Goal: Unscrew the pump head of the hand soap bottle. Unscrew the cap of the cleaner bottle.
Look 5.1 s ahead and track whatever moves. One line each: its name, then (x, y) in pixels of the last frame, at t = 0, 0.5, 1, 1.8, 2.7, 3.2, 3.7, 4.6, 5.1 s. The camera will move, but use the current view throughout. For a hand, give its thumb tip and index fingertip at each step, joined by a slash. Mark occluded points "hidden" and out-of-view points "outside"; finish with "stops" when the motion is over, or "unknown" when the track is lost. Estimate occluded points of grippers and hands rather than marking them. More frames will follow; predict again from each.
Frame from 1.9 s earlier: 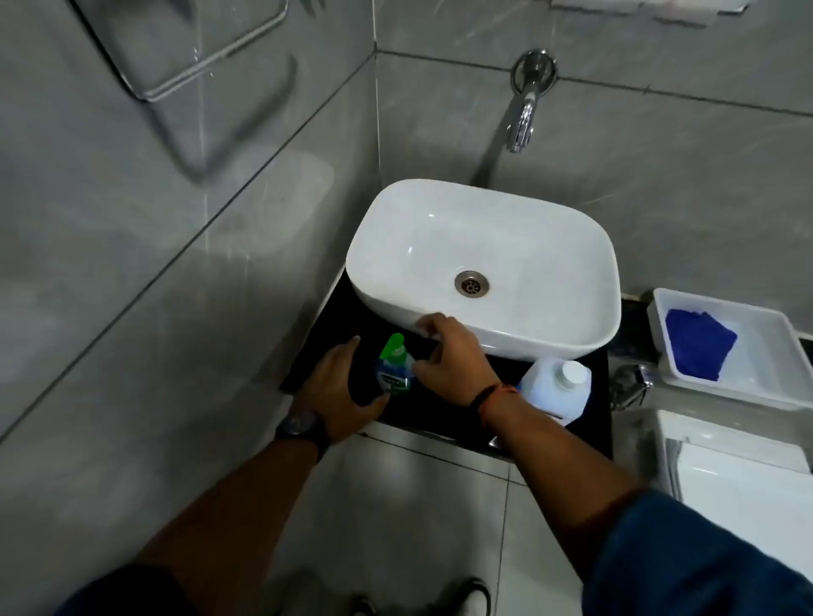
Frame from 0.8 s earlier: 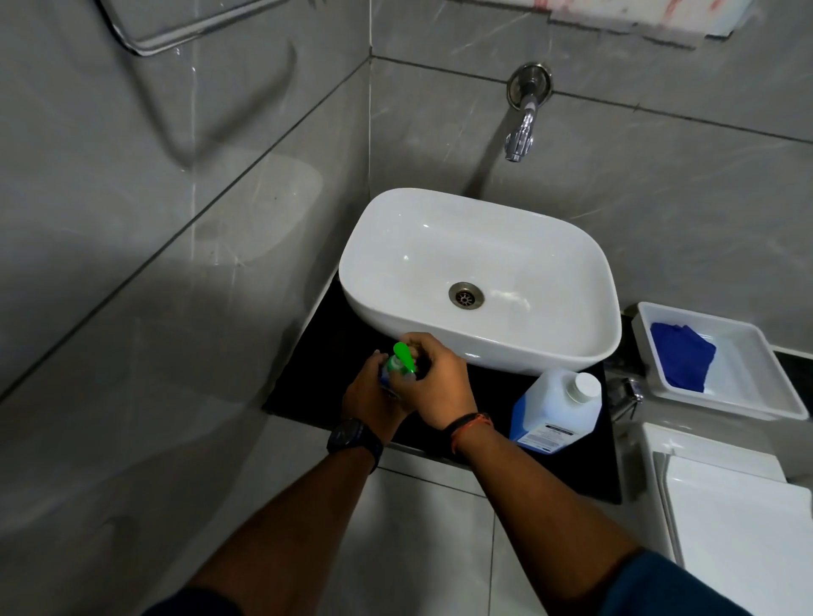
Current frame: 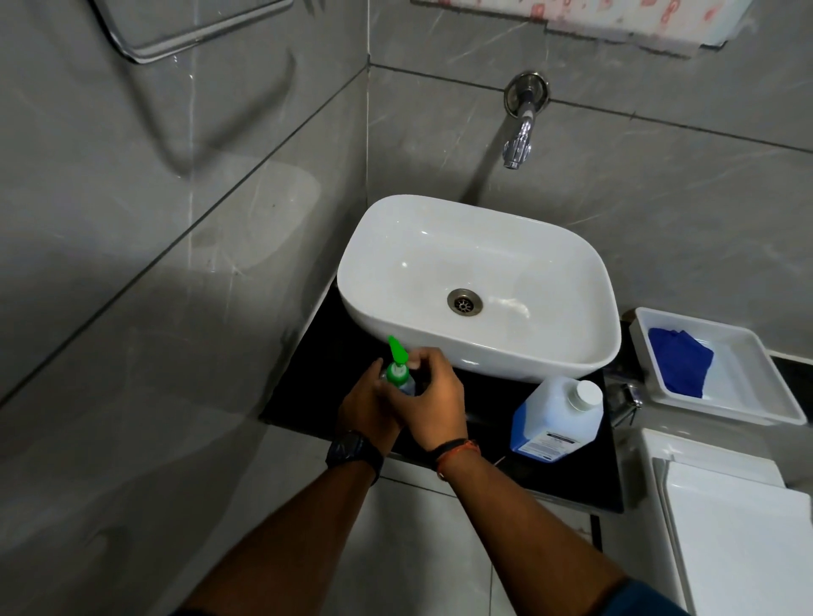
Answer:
clear Dettol hand soap bottle: (396, 386) (392, 386) (390, 385) (366, 378) (376, 386) stops
green pump head with tube: (398, 367) (397, 367) (398, 344) (409, 402) (445, 432) stops
white screw cap: (587, 395) (587, 395) (587, 395) (587, 395) (587, 395) (587, 394) (585, 395) (487, 430) (491, 451)
left hand: (398, 390)/(390, 368) (399, 391)/(391, 376) (407, 395)/(399, 378) (398, 390)/(358, 349) (587, 404)/(567, 356) (592, 410)/(592, 385) (615, 429)/(584, 361) (494, 443)/(488, 423) (513, 470)/(486, 434)
right hand: (384, 384)/(406, 364) (386, 380)/(399, 360) (394, 355)/(399, 324) (429, 412)/(413, 390) (596, 439)/(626, 385) (552, 442)/(580, 391) (551, 439)/(570, 394) (554, 447)/(577, 396) (555, 447)/(581, 396)

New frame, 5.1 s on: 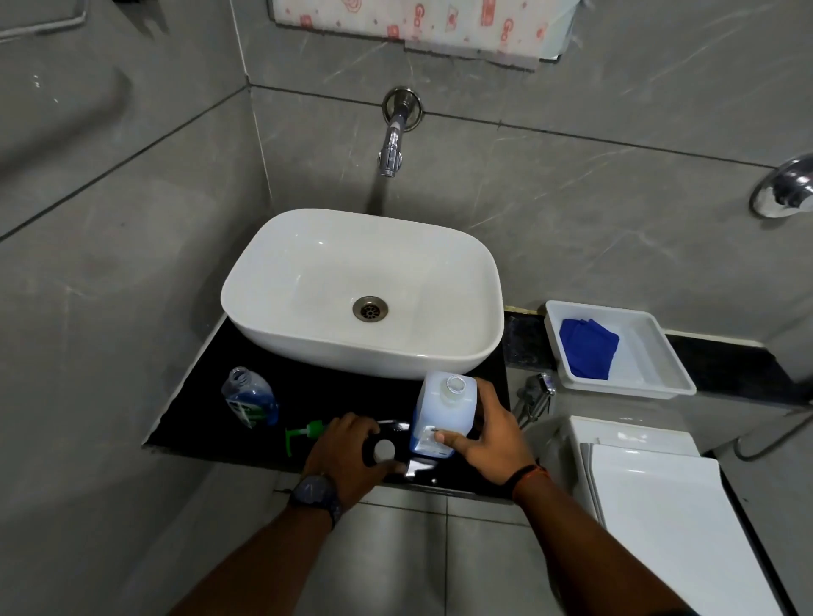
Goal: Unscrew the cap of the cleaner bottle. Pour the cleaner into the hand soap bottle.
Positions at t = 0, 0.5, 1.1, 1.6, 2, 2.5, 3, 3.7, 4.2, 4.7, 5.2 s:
clear Dettol hand soap bottle: (250, 398) (250, 398) (272, 343) (401, 196) (422, 132) (434, 86) (454, 60) (449, 39) (456, 34) (463, 39) (466, 41)
translucent bottle of blue cleaner: (443, 414) (442, 414) (474, 340) (580, 175) (609, 74) (612, 10) outside outside outside stops
left hand: (402, 467)/(378, 435) (278, 411)/(215, 400) (315, 355)/(264, 313) (453, 225)/(375, 153) (490, 170)/(404, 92) (498, 131)/(402, 25) (520, 116)/outside (513, 101)/outside (525, 99)/outside (525, 98)/outside (522, 100)/outside
right hand: (435, 439)/(455, 386) (432, 441)/(453, 392) (455, 353)/(491, 318) (583, 183)/(622, 107) (613, 90)/outside (636, 49)/outside (654, 18)/outside outside outside outside outside

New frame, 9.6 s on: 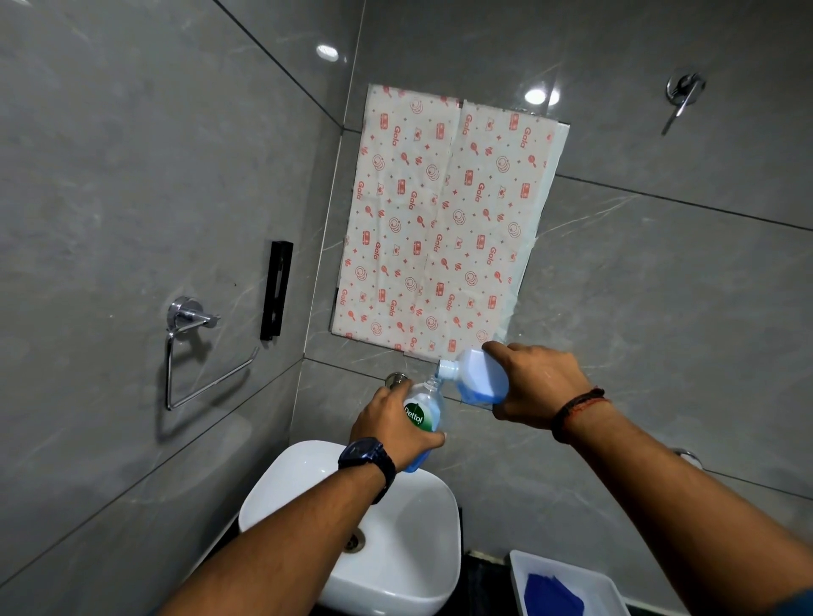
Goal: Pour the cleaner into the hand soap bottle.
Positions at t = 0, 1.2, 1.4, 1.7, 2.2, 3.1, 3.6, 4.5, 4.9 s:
clear Dettol hand soap bottle: (422, 418) (421, 415) (423, 413) (425, 411) (426, 409) (429, 407) stops
translucent bottle of blue cleaner: (481, 377) (482, 374) (484, 374) (486, 372) (487, 369) (490, 367) stops
left hand: (448, 438)/(412, 382) (447, 435)/(412, 381) (448, 433)/(413, 379) (449, 430)/(414, 373) (450, 427)/(415, 372) (454, 424)/(418, 370) stops
right hand: (493, 406)/(484, 349) (491, 404)/(484, 342) (493, 403)/(486, 343) (497, 401)/(490, 344) (497, 398)/(490, 342) (501, 396)/(493, 338) stops

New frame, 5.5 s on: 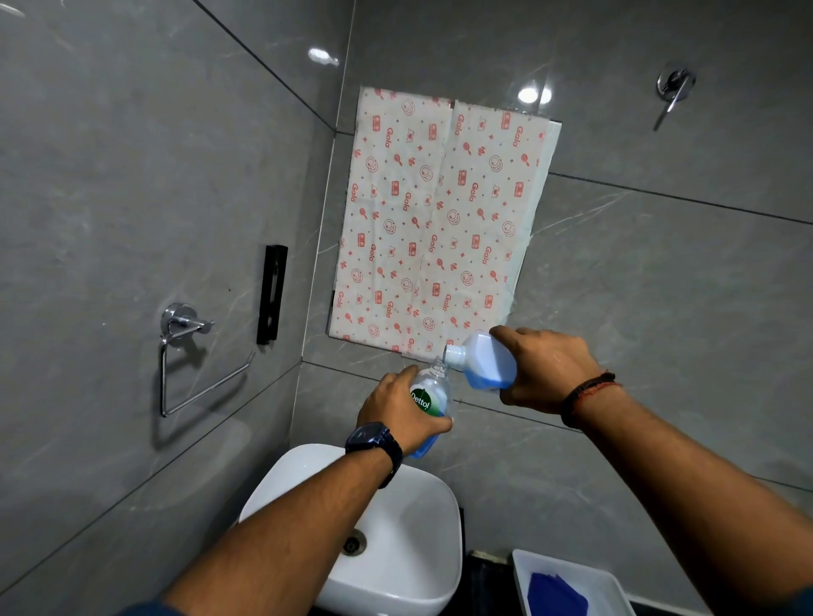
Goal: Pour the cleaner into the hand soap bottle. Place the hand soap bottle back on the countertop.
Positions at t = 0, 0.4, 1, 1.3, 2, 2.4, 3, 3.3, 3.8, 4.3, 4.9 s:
clear Dettol hand soap bottle: (429, 403) (427, 404) (426, 403) (426, 404) (425, 404) (427, 404) (395, 422) (304, 525) outside outside outside
translucent bottle of blue cleaner: (489, 362) (489, 362) (486, 361) (486, 362) (486, 361) (487, 361) (479, 430) (429, 545) outside outside outside
left hand: (454, 420)/(417, 367) (453, 420)/(416, 367) (452, 421)/(414, 367) (452, 422)/(414, 367) (452, 422)/(415, 368) (451, 421)/(416, 368) (421, 440)/(384, 399) (335, 533)/(298, 496) outside/(229, 594) outside/(236, 605) outside/(231, 602)
right hand: (500, 390)/(492, 334) (499, 390)/(491, 333) (500, 390)/(490, 336) (500, 389)/(491, 335) (500, 390)/(490, 334) (498, 389)/(489, 332) (459, 438)/(485, 397) (411, 554)/(443, 509) outside outside outside

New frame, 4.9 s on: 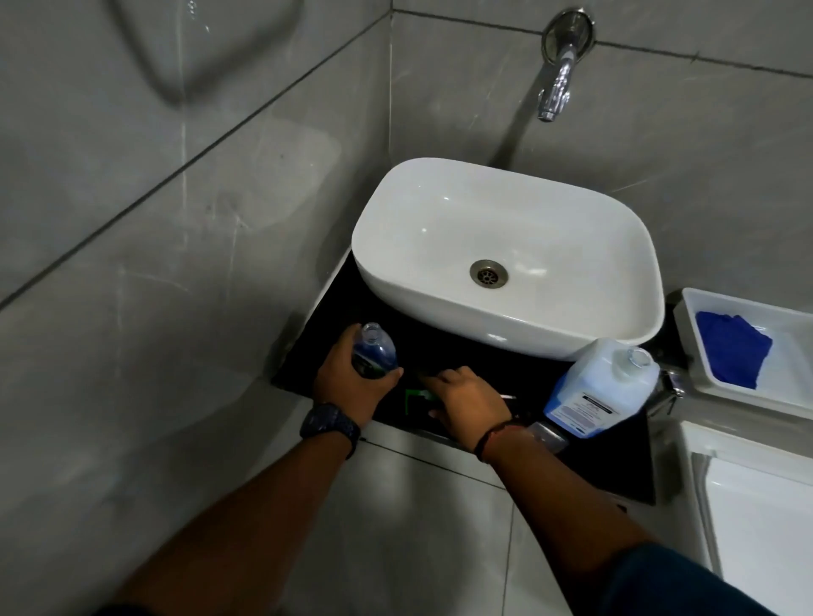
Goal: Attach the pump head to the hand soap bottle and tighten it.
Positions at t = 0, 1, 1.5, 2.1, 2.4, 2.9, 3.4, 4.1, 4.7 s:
clear Dettol hand soap bottle: (373, 353) (446, 316) (484, 293) (514, 244) (515, 218) (529, 209) (551, 193) (538, 194) (516, 198)
green pump head with tube: (423, 398) (491, 183) (521, 222) (566, 141) (567, 95) (587, 67) (622, 34) (599, 44) (568, 48)
left hand: (405, 372)/(367, 328) (480, 346)/(435, 281) (524, 324)/(477, 233) (559, 278)/(500, 189) (568, 246)/(504, 149) (588, 236)/(517, 127) (610, 219)/(542, 103) (600, 221)/(527, 102) (573, 226)/(511, 116)
right hand: (432, 404)/(421, 371) (466, 210)/(488, 169) (478, 254)/(527, 206) (507, 168)/(598, 68) (525, 131)/(629, 15) (543, 113)/outside (550, 85)/outside (546, 110)/outside (509, 112)/outside

